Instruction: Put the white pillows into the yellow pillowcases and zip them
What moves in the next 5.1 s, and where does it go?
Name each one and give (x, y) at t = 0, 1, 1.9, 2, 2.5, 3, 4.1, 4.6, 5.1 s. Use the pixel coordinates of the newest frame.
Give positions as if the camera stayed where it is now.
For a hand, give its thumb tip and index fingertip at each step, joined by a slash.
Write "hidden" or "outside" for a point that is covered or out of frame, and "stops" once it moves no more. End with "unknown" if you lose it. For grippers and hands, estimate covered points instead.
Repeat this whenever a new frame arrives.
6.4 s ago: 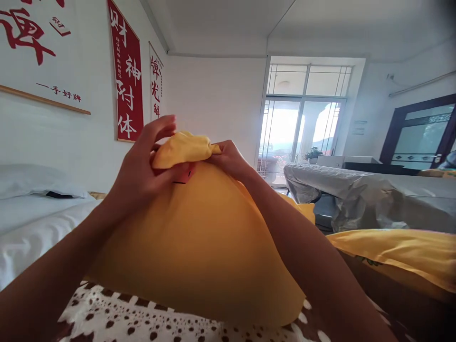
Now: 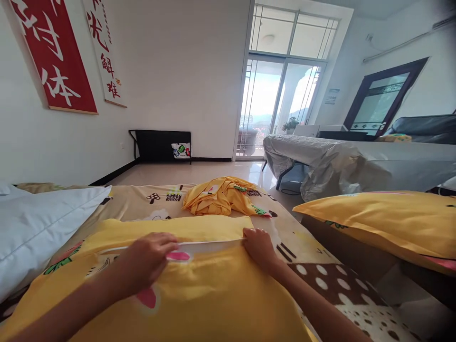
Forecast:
yellow rabbit-print pillowcase with white pillow: (171, 283) (174, 267) (174, 277) (174, 276) (172, 273) (173, 273) (170, 271) (170, 272) (170, 276)
left hand: (162, 252)/(177, 252) (236, 270)/(248, 252) (235, 242)/(238, 230) (235, 241)/(237, 236) (238, 233)/(239, 237) (231, 233)/(235, 225) (237, 238)/(242, 236) (237, 239)/(242, 237) (236, 232)/(241, 228)
right hand: (249, 237)/(246, 242) (244, 243)/(236, 229) (239, 224)/(229, 214) (242, 224)/(235, 219) (242, 217)/(235, 211) (241, 220)/(232, 211) (243, 217)/(239, 217) (242, 218)/(237, 212) (245, 225)/(236, 215)

